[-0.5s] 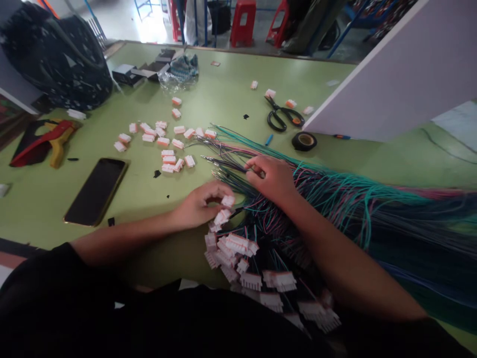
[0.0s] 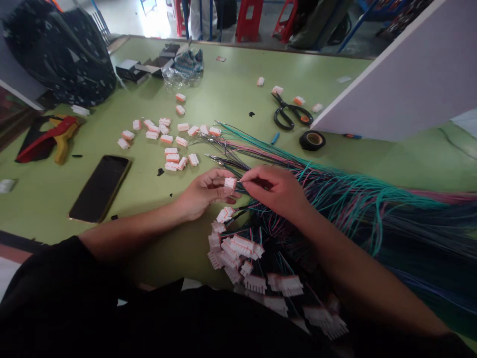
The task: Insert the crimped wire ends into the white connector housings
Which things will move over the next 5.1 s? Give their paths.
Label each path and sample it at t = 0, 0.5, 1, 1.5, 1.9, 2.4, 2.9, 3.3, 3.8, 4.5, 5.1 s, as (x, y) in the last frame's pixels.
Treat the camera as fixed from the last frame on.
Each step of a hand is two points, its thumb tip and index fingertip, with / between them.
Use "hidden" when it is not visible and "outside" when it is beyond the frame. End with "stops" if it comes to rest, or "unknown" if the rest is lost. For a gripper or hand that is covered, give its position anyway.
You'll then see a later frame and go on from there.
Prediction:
white and orange connector housing: (230, 184) (229, 184) (230, 184) (230, 188) (229, 189) (230, 186) (228, 187) (229, 187) (227, 186) (236, 215) (225, 188)
thin dark crimped wire: (240, 182) (241, 186) (240, 189) (236, 192) (236, 193) hidden hidden hidden hidden hidden hidden
thin dark crimped wire: hidden hidden hidden hidden hidden hidden hidden hidden (252, 172) (254, 168) (237, 191)
left hand: (234, 189)/(232, 178) (232, 189)/(231, 178) (235, 189)/(230, 179) (236, 193)/(229, 184) (235, 195)/(228, 185) (237, 193)/(230, 183) (235, 193)/(229, 182) (235, 193)/(229, 183) (233, 192)/(228, 183) (234, 219)/(238, 215) (232, 192)/(226, 184)
right hand: (244, 182)/(241, 185) (247, 187)/(246, 191) (246, 189)/(244, 197) (239, 191)/(238, 198) (238, 194)/(237, 199) (254, 179)/(247, 176) (258, 170)/(252, 172) (252, 171)/(251, 172) (258, 170)/(255, 167) (256, 170)/(253, 170) (243, 189)/(241, 195)

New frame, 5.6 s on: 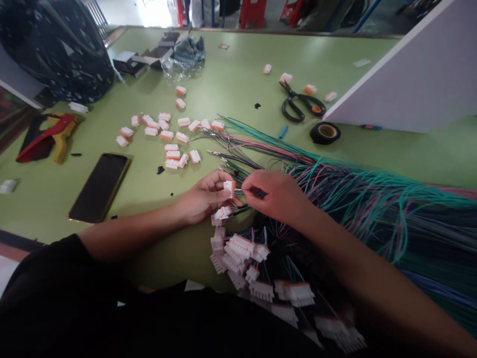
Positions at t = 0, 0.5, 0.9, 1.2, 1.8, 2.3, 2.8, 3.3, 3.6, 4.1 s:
thin gray crimped wire: hidden hidden hidden hidden (253, 152) (259, 150) (285, 154) (291, 151) (237, 157) (242, 185)
right hand: (248, 190)/(245, 195) (244, 191)/(243, 197) (243, 191)/(242, 199) (243, 192)/(241, 198) (262, 160)/(255, 157) (262, 153)/(257, 152) (301, 147)/(306, 159) (289, 149)/(292, 156) (249, 161)/(235, 158) (250, 185)/(246, 191)

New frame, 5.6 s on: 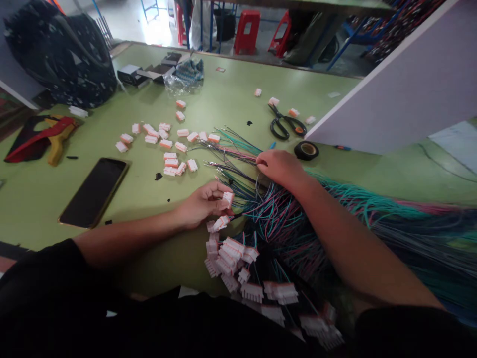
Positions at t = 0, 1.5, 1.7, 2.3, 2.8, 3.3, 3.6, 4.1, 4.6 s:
thin gray crimped wire: (257, 162) (312, 141) (298, 149) (233, 184) (237, 192) (233, 196) (233, 197) hidden hidden
right hand: (263, 162)/(258, 166) (311, 140)/(305, 145) (298, 148)/(299, 154) (234, 189)/(226, 187) (243, 190)/(240, 196) (236, 195)/(235, 200) (235, 197)/(233, 203) (282, 159)/(280, 161) (271, 160)/(267, 165)

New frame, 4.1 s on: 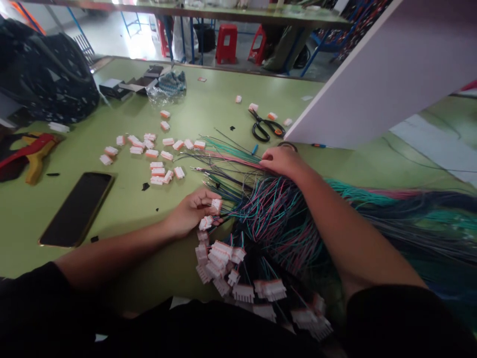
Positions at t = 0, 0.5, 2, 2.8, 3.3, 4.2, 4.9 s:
thin pink crimped wire: hidden (253, 161) (216, 158) (226, 194) (224, 198) (220, 200) hidden
right hand: (264, 160)/(263, 162) (254, 161)/(252, 166) (218, 163)/(214, 161) (229, 194)/(228, 199) (228, 197)/(228, 204) (223, 199)/(222, 206) (269, 159)/(266, 160)

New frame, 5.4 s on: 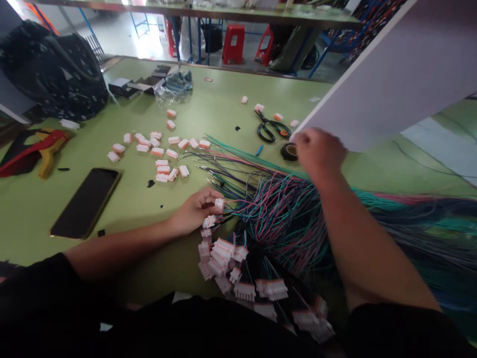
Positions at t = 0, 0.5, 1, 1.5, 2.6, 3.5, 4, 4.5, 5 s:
white and orange connector housing: (219, 204) (218, 203) (217, 201) (218, 203) (233, 225) (242, 235) (237, 236) (237, 235) (220, 229)
thin teal crimped wire: (294, 142) (266, 167) (232, 197) (229, 201) hidden hidden hidden hidden hidden
thin green crimped wire: hidden hidden hidden hidden hidden (232, 195) (229, 196) (226, 197) (214, 203)
right hand: (295, 136)/(290, 143) (204, 212)/(199, 215) (237, 195)/(234, 201) (235, 199)/(235, 206) (243, 185)/(239, 191) (238, 197)/(233, 197) (233, 197)/(229, 198) (229, 197)/(229, 203) (220, 204)/(215, 209)

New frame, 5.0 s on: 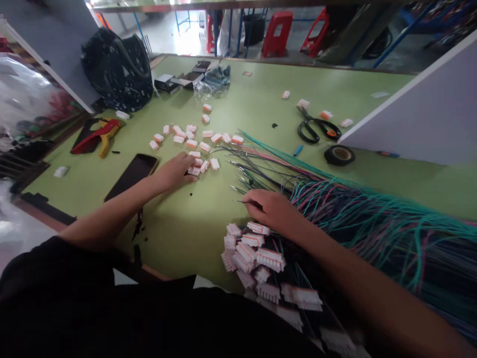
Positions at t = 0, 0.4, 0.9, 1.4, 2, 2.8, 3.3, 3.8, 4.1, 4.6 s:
white and orange connector housing: (194, 171) (221, 185) (238, 187) (241, 189) (243, 192) (240, 204) (242, 211) (240, 202) (240, 194) (239, 192)
thin green crimped wire: (243, 201) (245, 195) (251, 194) (252, 196) (250, 196) (254, 212) (256, 221) (254, 210) hidden hidden
thin dark crimped wire: hidden hidden hidden hidden hidden hidden (270, 192) (266, 184) (253, 190) (250, 197)
left hand: (194, 175)/(196, 170) (221, 190)/(226, 185) (242, 195)/(244, 180) (245, 198)/(246, 184) (247, 200)/(247, 187) (241, 214)/(246, 204) (241, 220)/(249, 212) (245, 210)/(245, 199) (244, 202)/(245, 189) (243, 201)/(244, 189)
right hand: (250, 203)/(243, 207) (248, 197)/(246, 200) (253, 195)/(252, 200) (256, 196)/(254, 203) (252, 198)/(251, 205) (276, 192)/(270, 195) (275, 198)/(274, 201) (267, 188)/(264, 187) (255, 194)/(251, 193) (257, 201)/(256, 206)

